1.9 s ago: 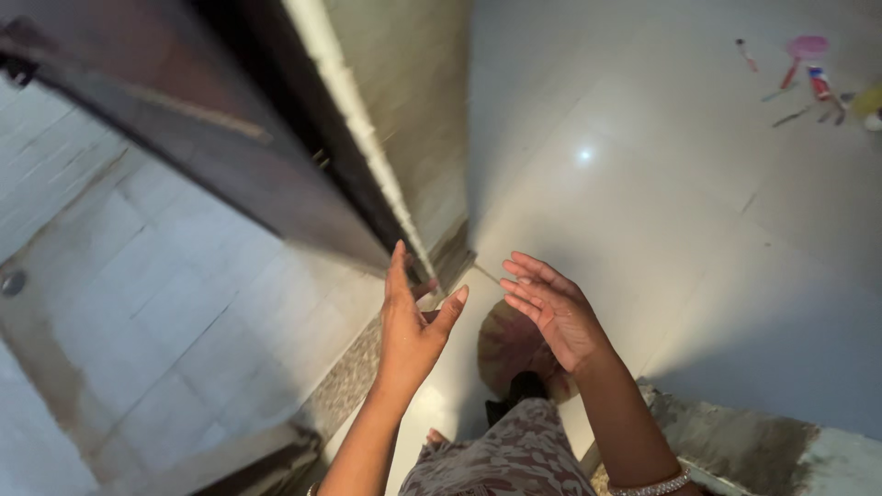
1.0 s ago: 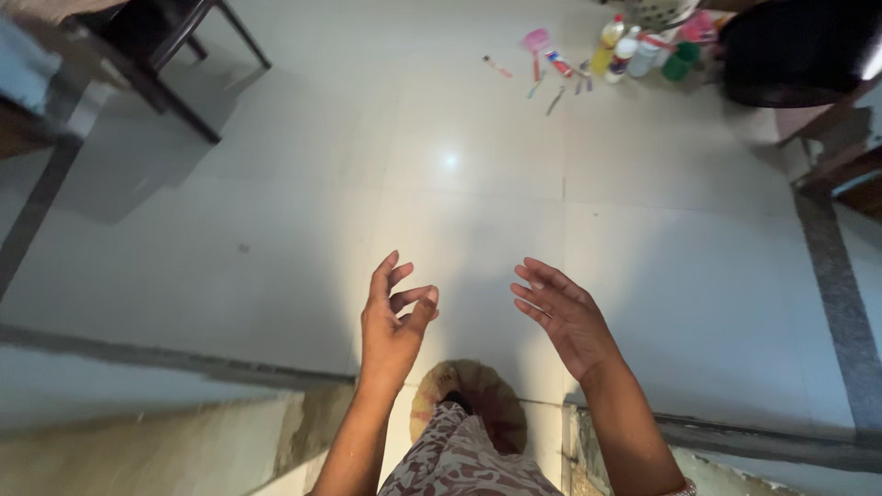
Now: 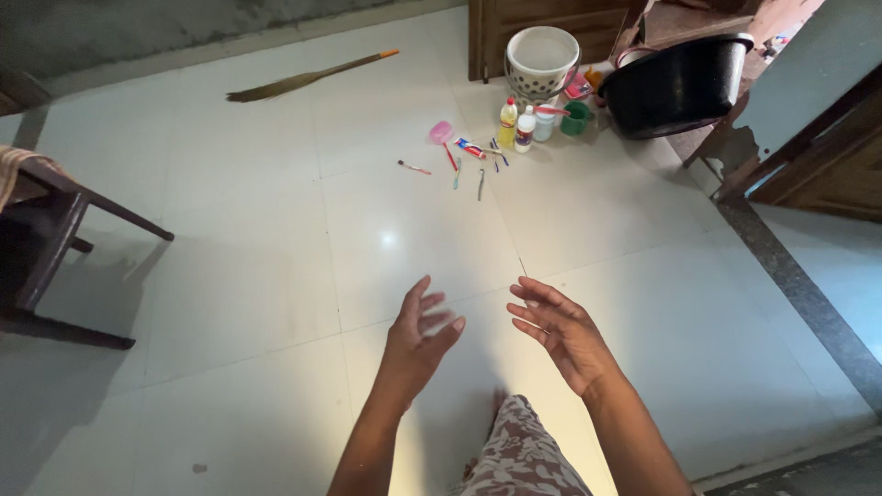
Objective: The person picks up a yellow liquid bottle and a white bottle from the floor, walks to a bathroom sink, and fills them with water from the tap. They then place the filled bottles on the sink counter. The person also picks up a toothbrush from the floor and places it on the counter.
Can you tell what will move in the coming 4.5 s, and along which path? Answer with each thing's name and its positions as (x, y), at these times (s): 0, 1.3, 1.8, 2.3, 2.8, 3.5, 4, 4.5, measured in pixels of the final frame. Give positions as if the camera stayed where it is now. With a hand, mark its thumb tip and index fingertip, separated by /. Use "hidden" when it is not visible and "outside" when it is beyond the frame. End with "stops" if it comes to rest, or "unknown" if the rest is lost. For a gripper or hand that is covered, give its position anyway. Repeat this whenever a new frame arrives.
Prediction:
left hand: (459, 323)/(426, 279) (461, 68)/(453, 68) (446, 12)/(444, 17) outside/(467, 4) outside outside outside (506, 5)/(500, 13)
right hand: (532, 304)/(521, 282) (507, 61)/(501, 63) (488, 12)/(488, 23) (512, 4)/(511, 14) outside outside outside outside/(530, 9)

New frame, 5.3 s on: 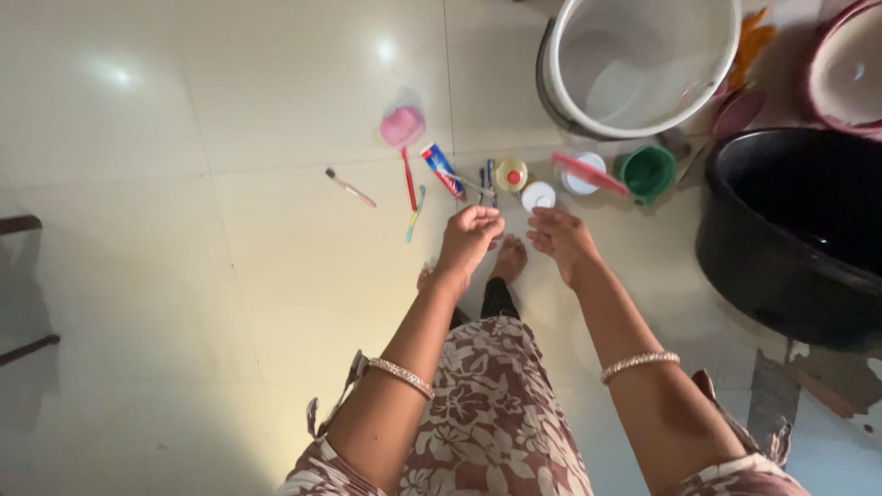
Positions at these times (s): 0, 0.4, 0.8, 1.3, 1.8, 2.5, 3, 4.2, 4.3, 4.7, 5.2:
yellow liquid bottle with red cap: (511, 175) (511, 175) (511, 175) (508, 174) (503, 177) (473, 229) (437, 345) outside outside outside outside
left hand: (501, 221)/(499, 215) (493, 213)/(493, 213) (494, 201)/(495, 204) (491, 204)/(491, 205) (486, 214)/(483, 212) (482, 267)/(432, 206) (451, 379)/(398, 302) outside outside outside outside
right hand: (539, 221)/(535, 212) (524, 206)/(527, 190) (519, 201)/(515, 170) (518, 195)/(507, 184) (495, 188)/(502, 178) (463, 254)/(479, 235) (416, 391)/(445, 364) outside outside outside outside

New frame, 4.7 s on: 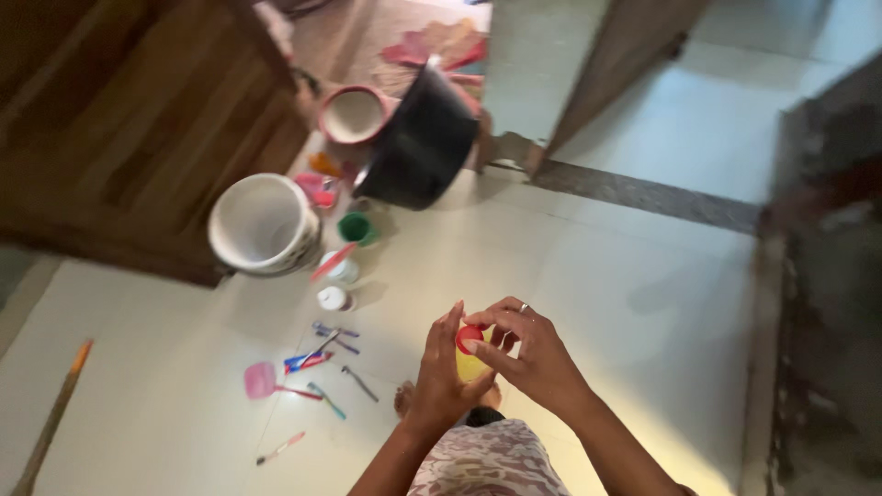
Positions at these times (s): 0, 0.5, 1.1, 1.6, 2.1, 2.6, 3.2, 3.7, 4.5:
yellow liquid bottle with red cap: (471, 355) (537, 393) outside outside hidden hidden outside outside hidden
left hand: (496, 370)/(458, 301) (555, 422)/(540, 336) outside/(416, 428) outside unknown
right hand: (471, 346)/(467, 325) (568, 391)/(567, 366) outside/(428, 492) outside unknown

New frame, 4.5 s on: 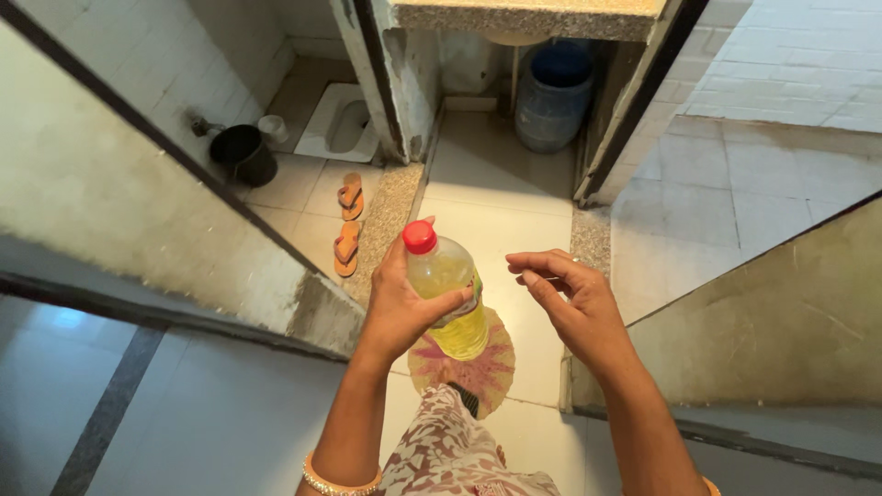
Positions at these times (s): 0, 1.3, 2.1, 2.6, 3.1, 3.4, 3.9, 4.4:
yellow liquid bottle with red cap: (448, 292) (484, 30) outside outside outside outside outside outside
left hand: (467, 293)/(431, 220) (496, 32)/outside outside outside outside outside outside outside
right hand: (527, 278)/(510, 263) (540, 1)/outside outside outside outside outside outside outside

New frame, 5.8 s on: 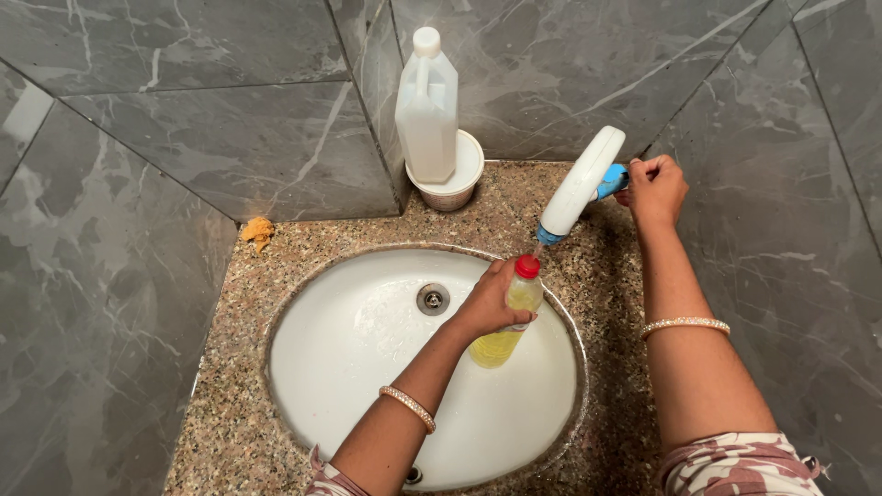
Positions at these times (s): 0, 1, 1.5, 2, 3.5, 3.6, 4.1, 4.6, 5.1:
yellow liquid bottle with red cap: (509, 311) (488, 306) (480, 298) (489, 299) (490, 315) (487, 314) (472, 305) (490, 309) (487, 302)
left hand: (532, 320)/(527, 261) (499, 313)/(499, 265) (485, 303)/(495, 271) (491, 310)/(500, 276) (477, 325)/(496, 305) (475, 325)/(494, 305) (479, 292)/(465, 269) (500, 260)/(470, 256) (501, 289)/(482, 271)
right hand: (636, 160)/(638, 173) (527, 262)/(514, 257) (528, 266)/(514, 261) (526, 263)/(512, 258) (522, 267)/(503, 263) (521, 269)/(504, 265) (534, 270)/(517, 269) (527, 270)/(513, 267) (533, 274)/(519, 272)

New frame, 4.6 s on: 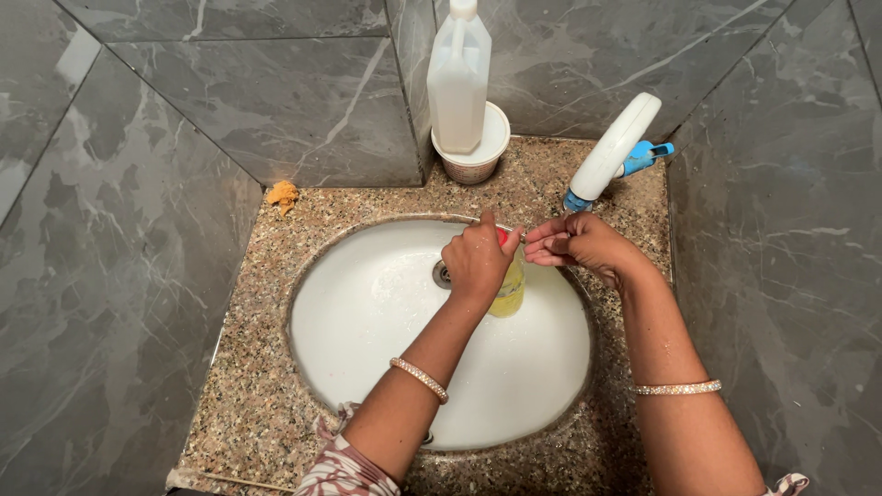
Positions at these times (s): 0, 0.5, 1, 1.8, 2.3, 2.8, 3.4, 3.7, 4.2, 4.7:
yellow liquid bottle with red cap: (507, 280) (505, 273) (511, 278) (499, 289) (505, 297) (510, 312) (493, 307) (456, 299) (331, 243) (280, 166)
left hand: (520, 231)/(489, 227) (519, 261)/(501, 242) (523, 269)/(521, 247) (511, 297)/(499, 273) (525, 312)/(511, 286) (547, 343)/(543, 307) (514, 314)/(487, 276) (470, 295)/(440, 265) (334, 228)/(303, 208) (274, 136)/(235, 113)
right hand: (546, 242)/(532, 240) (552, 247)/(538, 245) (552, 238)/(536, 235) (642, 146)/(660, 152) (655, 136)/(657, 135) (634, 184)/(664, 161) (495, 285)/(489, 279) (461, 273)/(459, 257) (445, 286)/(439, 271) (441, 278)/(437, 268)

